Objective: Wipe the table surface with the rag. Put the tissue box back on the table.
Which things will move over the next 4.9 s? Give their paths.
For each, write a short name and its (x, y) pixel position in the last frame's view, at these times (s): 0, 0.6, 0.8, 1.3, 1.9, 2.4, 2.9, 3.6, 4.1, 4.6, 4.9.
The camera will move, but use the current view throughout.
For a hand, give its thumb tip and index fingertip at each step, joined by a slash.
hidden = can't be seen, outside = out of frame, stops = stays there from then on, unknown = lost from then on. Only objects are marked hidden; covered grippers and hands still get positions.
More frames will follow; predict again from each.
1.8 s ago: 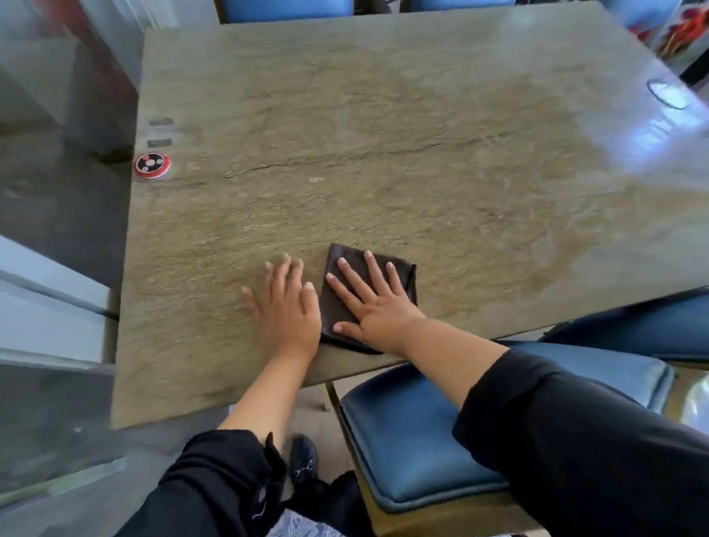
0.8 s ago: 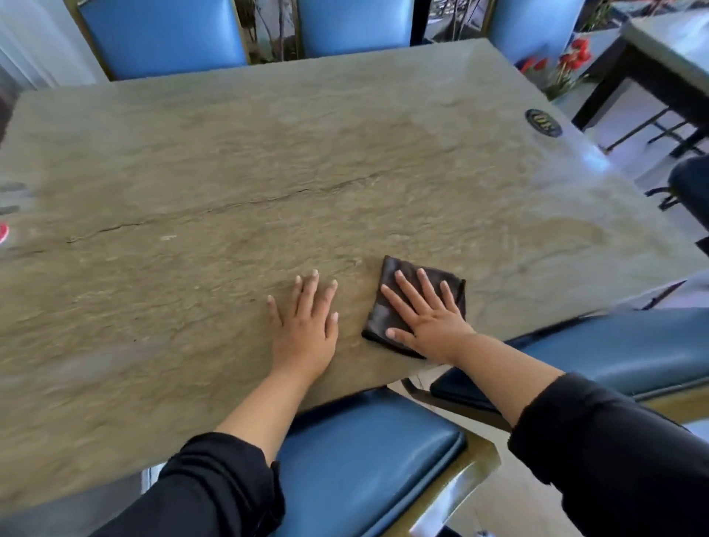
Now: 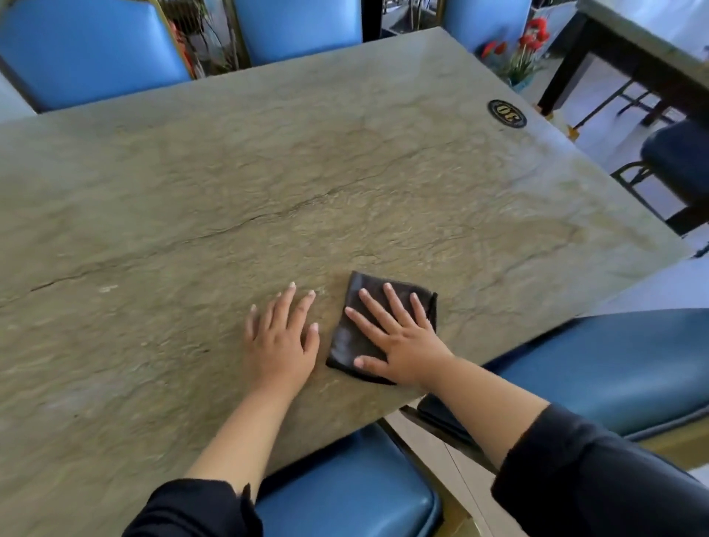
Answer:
dark folded rag: (383, 327) (365, 323) (400, 280) (390, 356) (442, 305) (429, 282) (472, 322) (520, 269) (685, 184) outside (668, 147)
left hand: (313, 328)/(306, 298) (287, 323)/(282, 286) (286, 322)/(282, 284) (307, 320)/(297, 286) (465, 304)/(459, 267) (486, 293)/(466, 254) (497, 356)/(525, 323) (538, 243)/(566, 263) (706, 139)/outside (698, 172)/(700, 167) (670, 138)/(646, 115)
right hand: (355, 359)/(349, 305) (341, 357)/(328, 308) (362, 291)/(376, 252) (363, 388)/(355, 332) (492, 256)/(473, 249) (544, 265)/(518, 232) (525, 251)/(513, 245) (579, 224)/(551, 245) outside/(697, 191) outside outside/(695, 117)

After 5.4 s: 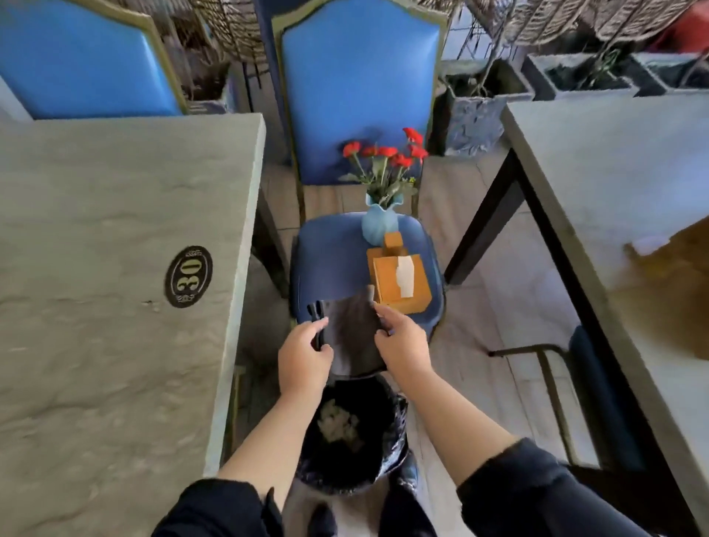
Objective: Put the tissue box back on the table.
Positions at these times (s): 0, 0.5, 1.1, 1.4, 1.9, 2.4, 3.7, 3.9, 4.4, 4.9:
dark folded rag: (351, 334) (334, 294) stops
wooden tissue box: (400, 280) (400, 280) (400, 280) (399, 276) (402, 277) (345, 295) outside outside outside outside
left hand: (325, 342)/(325, 314) (318, 301)/(316, 280) (359, 281)/(364, 266) (388, 277)/(369, 272) (396, 282)/(380, 268) (330, 308)/(306, 280) outside outside outside outside
right hand: (383, 333)/(373, 302) (356, 295)/(351, 274) (399, 288)/(411, 258) (398, 306)/(425, 261) (397, 308)/(430, 257) (330, 353)/(374, 266) outside outside outside outside

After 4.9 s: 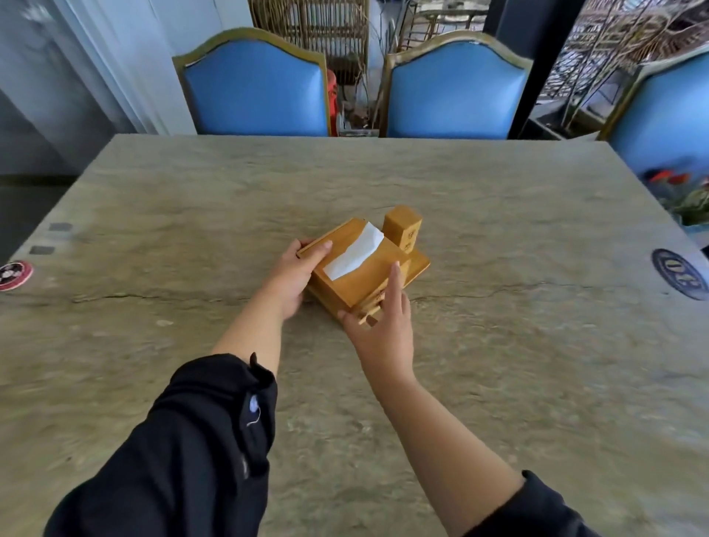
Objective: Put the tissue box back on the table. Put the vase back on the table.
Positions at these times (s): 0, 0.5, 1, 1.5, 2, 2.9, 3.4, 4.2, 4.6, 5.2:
wooden tissue box: (363, 266) (356, 268) (336, 259) (313, 246) (306, 238) (281, 236) stops
blue vase with red flowers: (693, 213) (693, 213) (693, 213) (693, 213) (693, 213) (693, 213) (693, 213) (693, 213) (693, 213) (660, 237)
left hand: (333, 241)/(325, 244) (319, 291)/(311, 275) (277, 250)/(281, 246) (273, 302)/(249, 284) (279, 315)/(251, 291) (446, 384)/(452, 386) outside outside outside (659, 264)/(644, 247)
right hand: (339, 311)/(400, 259) (366, 297)/(400, 263) (346, 304)/(359, 272) (328, 277)/(337, 262) (320, 269)/(329, 254) (572, 391)/(544, 381) outside outside outside (663, 260)/(664, 240)

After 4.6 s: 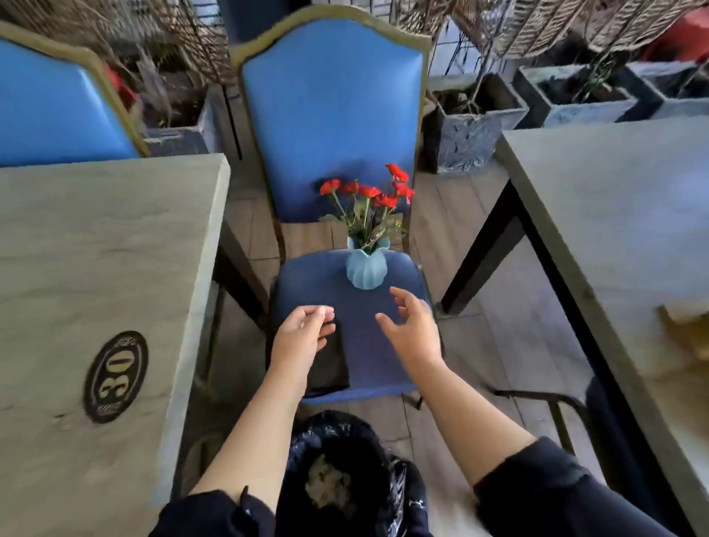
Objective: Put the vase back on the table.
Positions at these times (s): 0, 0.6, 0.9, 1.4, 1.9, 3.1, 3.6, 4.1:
blue vase with red flowers: (367, 252) (366, 255) (372, 250) (280, 318) outside outside outside outside
left hand: (321, 310)/(333, 310) (354, 292)/(349, 269) (352, 289)/(351, 263) (246, 392)/(243, 342) outside outside outside outside
right hand: (378, 312)/(391, 287) (365, 285)/(380, 256) (366, 282)/(382, 259) (268, 391)/(304, 327) outside outside outside outside

